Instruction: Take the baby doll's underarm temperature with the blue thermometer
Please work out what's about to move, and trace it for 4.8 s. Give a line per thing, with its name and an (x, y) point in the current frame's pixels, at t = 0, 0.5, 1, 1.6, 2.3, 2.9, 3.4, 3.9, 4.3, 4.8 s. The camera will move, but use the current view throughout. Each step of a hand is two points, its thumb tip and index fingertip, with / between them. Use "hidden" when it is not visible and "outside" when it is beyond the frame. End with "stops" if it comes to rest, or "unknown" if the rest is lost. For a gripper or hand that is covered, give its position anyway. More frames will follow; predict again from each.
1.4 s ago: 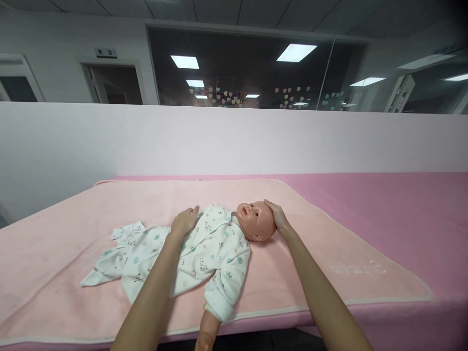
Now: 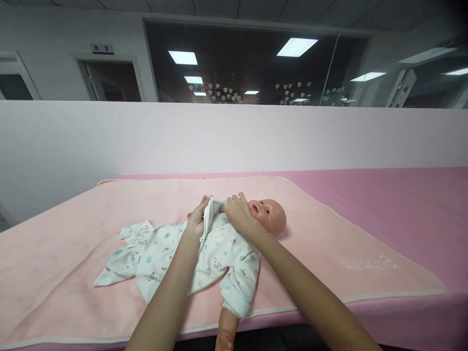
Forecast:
blue-tipped glass thermometer: hidden (233, 193) (261, 223) (293, 260) stops
left hand: (210, 198)/(209, 196) (243, 224)/(243, 219) (240, 219)/(240, 220) (236, 213)/(237, 211) (240, 216)/(239, 211) (241, 218)/(247, 215) (241, 220)/(246, 216) (241, 219)/(244, 218) (235, 219)/(239, 218) (233, 218)/(239, 210)
right hand: (229, 209)/(226, 213) (262, 199)/(258, 198) (286, 223)/(281, 220) (274, 240)/(266, 234) (244, 225)/(240, 212) (244, 220)/(240, 216) (245, 220)/(241, 216) (247, 220)/(243, 220) (245, 220)/(240, 218) (241, 223)/(237, 218)

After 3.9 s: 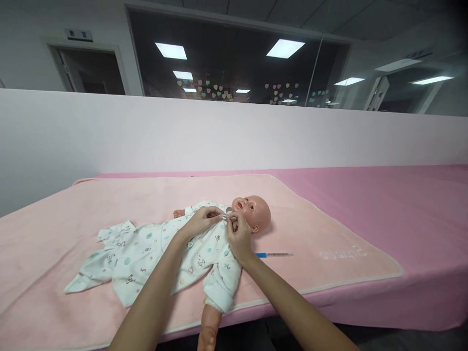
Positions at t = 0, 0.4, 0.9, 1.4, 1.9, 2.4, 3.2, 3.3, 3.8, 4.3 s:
left hand: (225, 217)/(229, 216) (219, 218)/(224, 217) (218, 216)/(224, 209) (208, 229)/(217, 209) (205, 229)/(209, 224) (205, 229)/(208, 225) (189, 248)/(179, 254) (182, 257)/(169, 265) (204, 226)/(204, 218) (205, 231)/(205, 228)
right hand: (231, 219)/(228, 219) (229, 219)/(225, 217) (226, 222)/(222, 217) (229, 219)/(226, 214) (209, 227)/(206, 230) (214, 233)/(208, 230) (212, 226)/(205, 227) (211, 226)/(204, 226) (213, 224)/(205, 225) (214, 225)/(208, 221)

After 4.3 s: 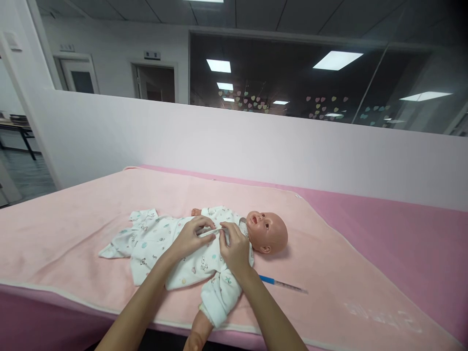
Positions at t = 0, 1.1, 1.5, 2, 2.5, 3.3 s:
left hand: (215, 235)/(216, 232) (207, 234)/(207, 235) (215, 234)/(217, 235) (188, 251)/(196, 239) (194, 246)/(198, 241) (197, 246)/(200, 241)
right hand: (225, 231)/(220, 226) (224, 232)/(218, 229) (224, 232)/(219, 229) (224, 235)/(216, 230) (204, 240)/(202, 241) (205, 240)/(203, 239)

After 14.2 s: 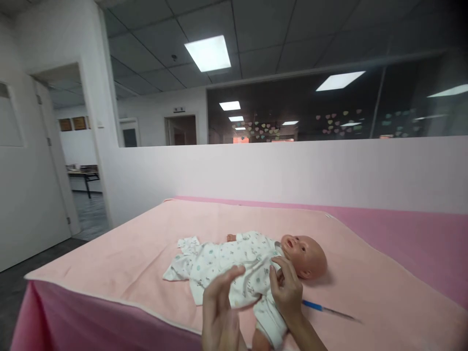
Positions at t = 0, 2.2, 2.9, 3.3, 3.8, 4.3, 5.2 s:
blue-tipped glass thermometer: (331, 311) (337, 296) (299, 249) (288, 260) (287, 248) (296, 236) (282, 246)
right hand: (274, 269)/(272, 261) (370, 294)/(362, 299) (308, 229)/(329, 245) (299, 234)/(320, 253) (296, 233)/(314, 252) (294, 233)/(312, 255) (293, 234)/(307, 256)

